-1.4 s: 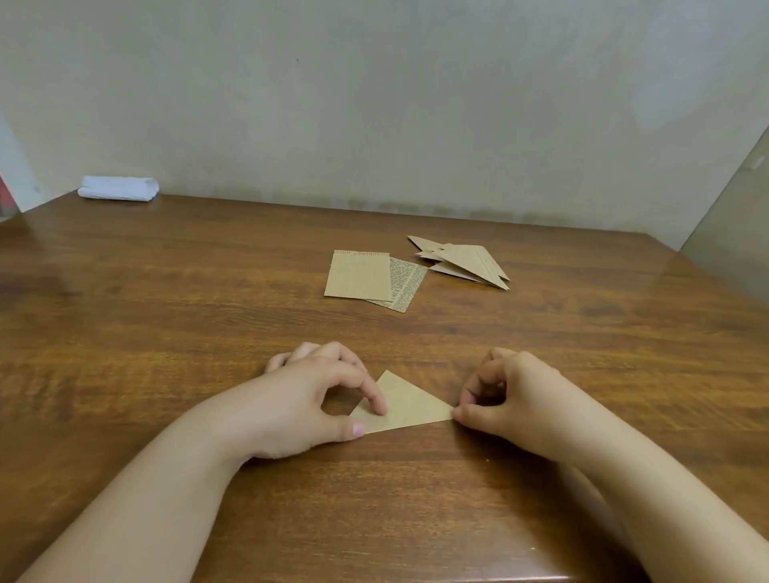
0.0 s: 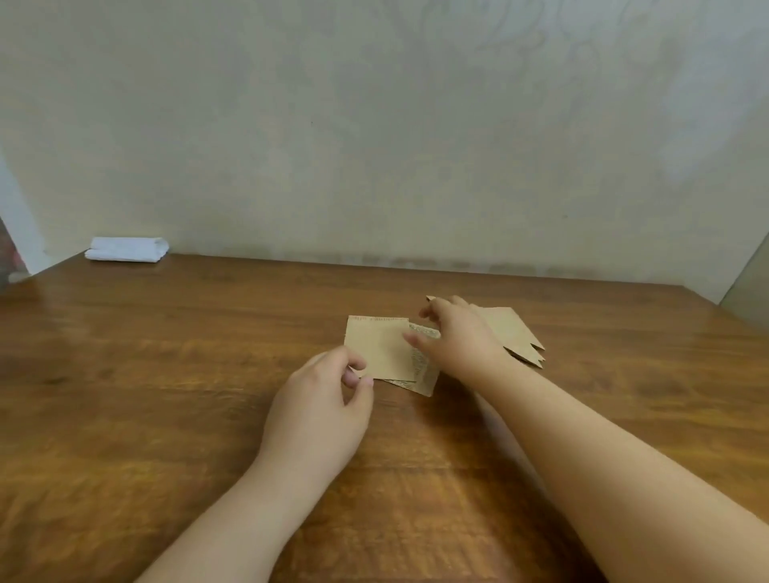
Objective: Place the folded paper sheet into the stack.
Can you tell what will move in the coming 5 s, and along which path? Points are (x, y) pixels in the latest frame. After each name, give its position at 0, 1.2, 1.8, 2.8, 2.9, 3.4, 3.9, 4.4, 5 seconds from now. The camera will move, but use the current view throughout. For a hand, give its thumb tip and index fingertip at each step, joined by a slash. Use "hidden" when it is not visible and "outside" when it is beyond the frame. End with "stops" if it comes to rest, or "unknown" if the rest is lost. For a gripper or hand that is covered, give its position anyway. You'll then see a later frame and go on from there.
brown paper sheet with faint red print: (380, 347) (428, 410) (434, 336) (404, 334) (405, 339) (389, 454) (404, 455) (406, 458) (414, 453)
left hand: (369, 369)/(370, 362) (374, 382)/(379, 385) (380, 381)/(350, 284) (400, 377)/(374, 381) (400, 377)/(360, 356) (420, 424)/(396, 307) (414, 413)/(419, 388) (409, 398)/(415, 384) (406, 394)/(417, 376)
right hand: (403, 326)/(421, 310) (511, 395)/(487, 342) (500, 375)/(482, 353) (479, 361)/(479, 382) (478, 362)/(482, 383) (451, 433)/(465, 414) (462, 406)/(472, 373) (467, 397)/(458, 407) (478, 365)/(469, 389)

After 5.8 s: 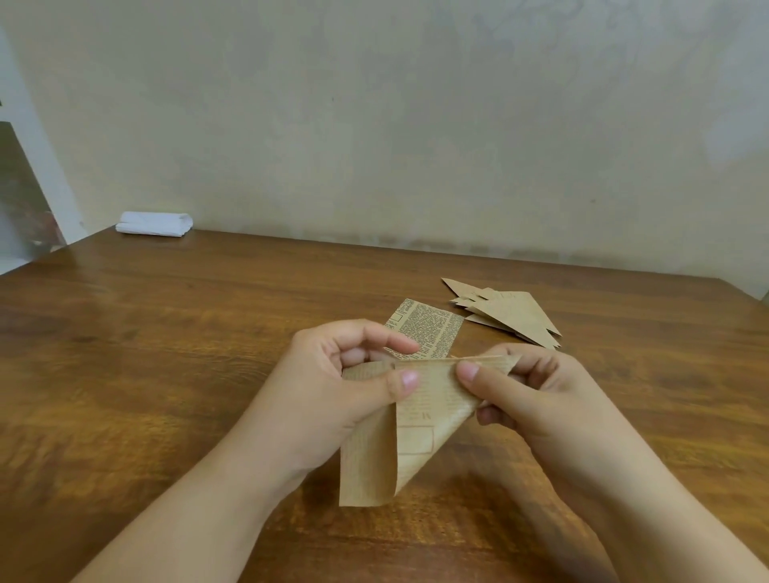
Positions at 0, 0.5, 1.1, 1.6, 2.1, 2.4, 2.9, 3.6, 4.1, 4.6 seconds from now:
brown paper sheet with faint red print: (402, 422) (404, 424) (384, 402) (396, 409) (392, 403) (392, 398) (395, 414) (393, 423) (388, 456) (412, 464)
left hand: (427, 390)/(425, 350) (421, 382)/(425, 362) (392, 362)/(402, 345) (405, 367)/(413, 349) (407, 364)/(411, 344) (404, 360)/(410, 344) (421, 371)/(410, 340) (415, 388)/(413, 343) (412, 411)/(418, 376) (404, 438)/(425, 421)
right hand: (460, 375)/(452, 390) (457, 380)/(449, 395) (506, 339)/(509, 354) (467, 361)/(465, 381) (476, 342)/(467, 370) (484, 344)/(475, 373) (483, 353)/(462, 367) (452, 388)/(447, 402) (416, 438)/(433, 455) (430, 455)/(439, 459)

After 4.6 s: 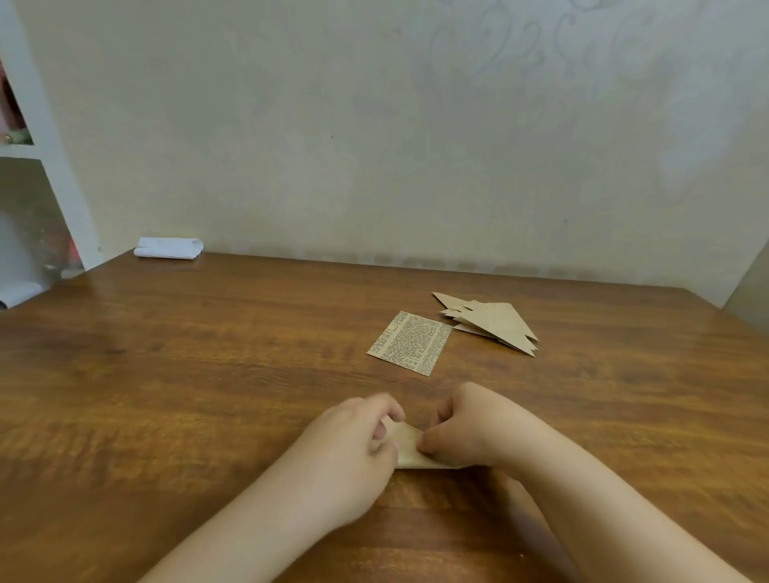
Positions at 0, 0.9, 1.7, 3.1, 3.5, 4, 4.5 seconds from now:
brown paper sheet with faint red print: (407, 447) (409, 448) (414, 452) (383, 446) (387, 452) (400, 454) (404, 452)
left hand: (399, 424)/(417, 410) (391, 430)/(414, 424) (395, 434)/(414, 426) (358, 450)/(366, 430) (337, 447)/(345, 438) (370, 446)/(376, 454) (371, 444)/(376, 408)
right hand: (422, 442)/(430, 444) (436, 493)/(383, 461) (434, 457)/(456, 484) (414, 452)/(433, 472) (425, 452)/(436, 467) (465, 462)/(480, 479) (436, 458)/(461, 467)

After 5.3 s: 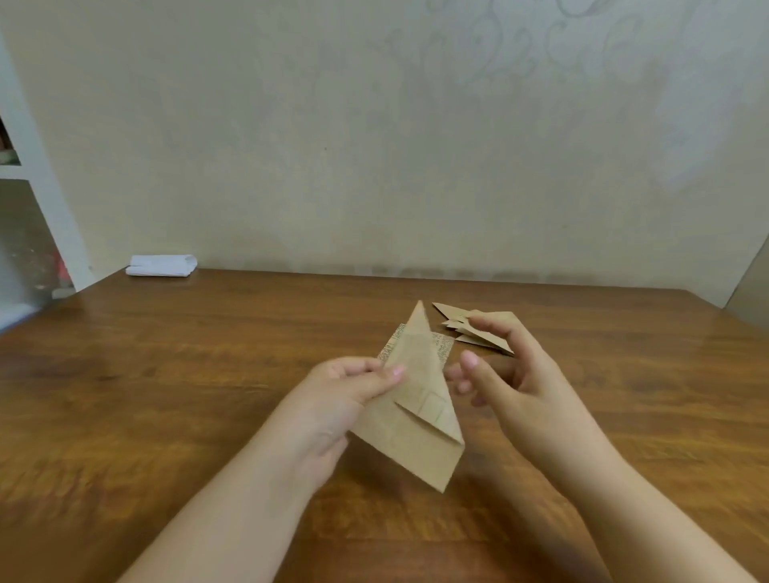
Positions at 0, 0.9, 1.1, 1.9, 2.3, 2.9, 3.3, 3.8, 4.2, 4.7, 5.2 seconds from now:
brown paper sheet with faint red print: (415, 403) (426, 396) (432, 380) (430, 360) (424, 372) (432, 386) (439, 459) (437, 469) (412, 460) (426, 470) (429, 468)
left hand: (413, 374)/(411, 376) (393, 381)/(386, 332) (381, 388)/(414, 349) (419, 388)/(416, 362) (406, 392)/(399, 375) (417, 402)/(406, 380) (433, 449)/(419, 448) (427, 479)/(427, 476) (421, 481)/(422, 472) (412, 482)/(418, 478) (411, 483)/(413, 462)
right hand: (457, 356)/(466, 314) (462, 423)/(450, 390) (470, 415)/(460, 386) (464, 397)/(478, 375) (465, 401)/(453, 387) (461, 395)/(458, 411) (449, 452)/(453, 466) (454, 450)/(493, 437) (405, 479)/(423, 488) (448, 472)/(460, 489) (479, 476)/(493, 489)

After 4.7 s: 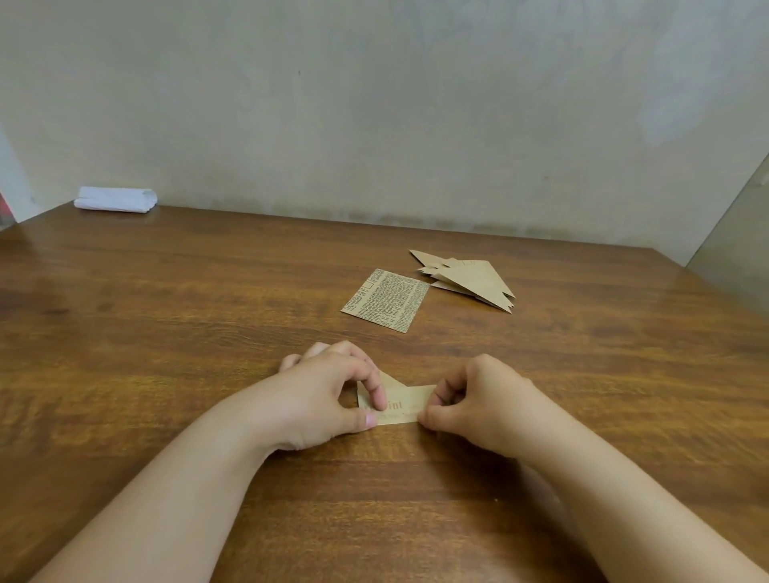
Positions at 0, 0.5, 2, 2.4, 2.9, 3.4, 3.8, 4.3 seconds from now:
brown paper sheet with faint red print: (395, 402) (398, 400) (402, 289) (409, 287) (393, 295) (381, 342) (371, 336) (372, 340)
left hand: (381, 413)/(386, 409) (380, 414)/(383, 395) (402, 362)/(426, 303) (454, 363)/(434, 309) (429, 343)/(371, 285) (425, 374)/(398, 313) (429, 363)/(398, 322) (417, 364)/(403, 328)
right hand: (417, 404)/(427, 419) (445, 408)/(459, 419) (425, 362)/(419, 347) (412, 353)/(420, 355) (426, 348)/(449, 310) (424, 372)/(445, 327) (416, 358)/(423, 393) (411, 359)/(424, 391)

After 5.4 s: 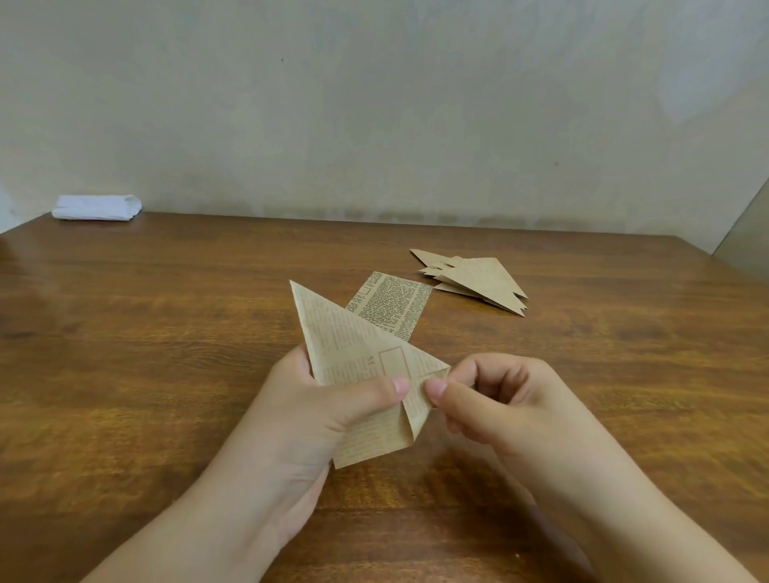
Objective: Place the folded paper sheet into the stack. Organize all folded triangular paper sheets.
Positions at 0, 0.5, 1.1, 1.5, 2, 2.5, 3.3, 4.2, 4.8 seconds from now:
brown paper sheet with faint red print: (363, 368) (365, 368) (379, 413) (397, 423) (392, 427) (389, 422) (382, 431) (368, 438) (380, 415)
left hand: (414, 399)/(405, 352) (413, 402)/(398, 344) (406, 458)/(387, 348) (400, 470)/(401, 322) (384, 425)/(386, 408) (404, 451)/(381, 438) (379, 455)/(372, 458) (345, 464)/(363, 442) (371, 414)/(365, 395)
right hand: (417, 385)/(440, 426) (430, 386)/(439, 416) (403, 438)/(435, 475) (419, 462)/(439, 466) (404, 464)/(413, 475) (397, 469)/(420, 494) (395, 477)/(410, 488) (393, 476)/(378, 457) (406, 434)/(434, 461)

